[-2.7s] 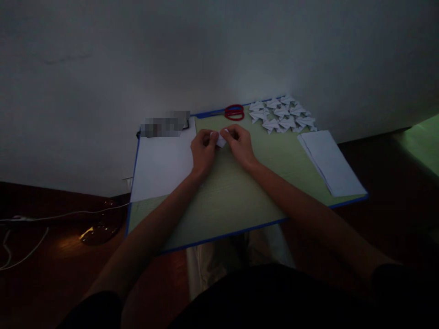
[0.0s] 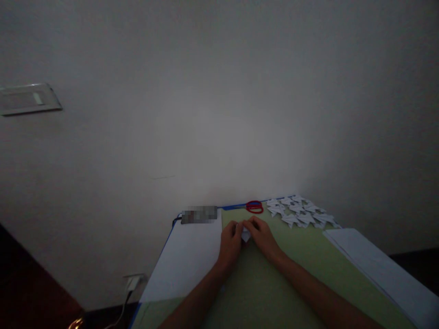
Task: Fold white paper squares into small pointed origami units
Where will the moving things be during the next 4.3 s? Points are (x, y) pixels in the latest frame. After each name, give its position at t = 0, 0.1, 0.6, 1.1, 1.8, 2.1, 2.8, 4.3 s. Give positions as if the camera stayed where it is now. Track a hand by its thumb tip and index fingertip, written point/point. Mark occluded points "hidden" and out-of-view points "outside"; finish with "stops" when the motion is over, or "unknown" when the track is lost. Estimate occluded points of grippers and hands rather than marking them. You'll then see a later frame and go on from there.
small white folded paper unit: (246, 235) (246, 234) (244, 233) (244, 232) (246, 234) (245, 233) (245, 232) (244, 222)

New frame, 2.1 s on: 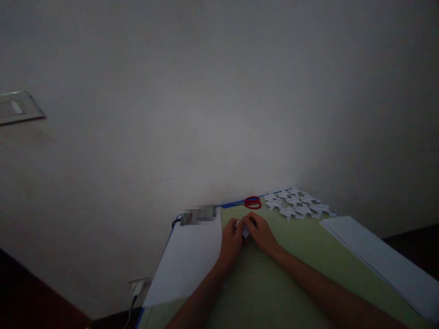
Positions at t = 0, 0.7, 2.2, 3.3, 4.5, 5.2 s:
small white folded paper unit: (245, 229) (245, 229) (243, 219) (243, 223) (240, 219) (240, 219)

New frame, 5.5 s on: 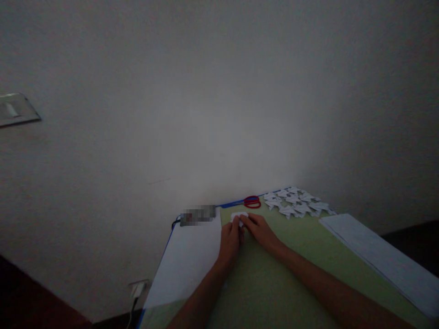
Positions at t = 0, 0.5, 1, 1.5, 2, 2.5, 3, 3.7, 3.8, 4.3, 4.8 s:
left hand: (238, 213)/(242, 233) (238, 213)/(242, 234) (239, 214)/(242, 235) (240, 215)/(243, 233) (237, 214)/(242, 235) (236, 214)/(244, 232) (238, 214)/(242, 232) (240, 218)/(243, 227) (240, 218)/(241, 226) (238, 218)/(239, 224) (240, 216)/(239, 222)
right hand: (239, 216)/(244, 226) (240, 216)/(243, 225) (240, 216)/(244, 225) (244, 215)/(246, 224) (240, 216)/(245, 224) (240, 212)/(243, 225) (244, 210)/(248, 223) (246, 208)/(249, 222) (245, 208)/(249, 222) (245, 208)/(249, 222) (240, 214)/(243, 224)

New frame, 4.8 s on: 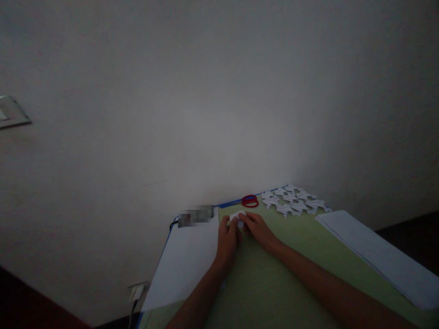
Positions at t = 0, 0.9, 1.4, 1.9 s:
right hand: (238, 214)/(241, 224) (239, 213)/(242, 216) (239, 217)/(241, 219) (240, 216)/(240, 212)

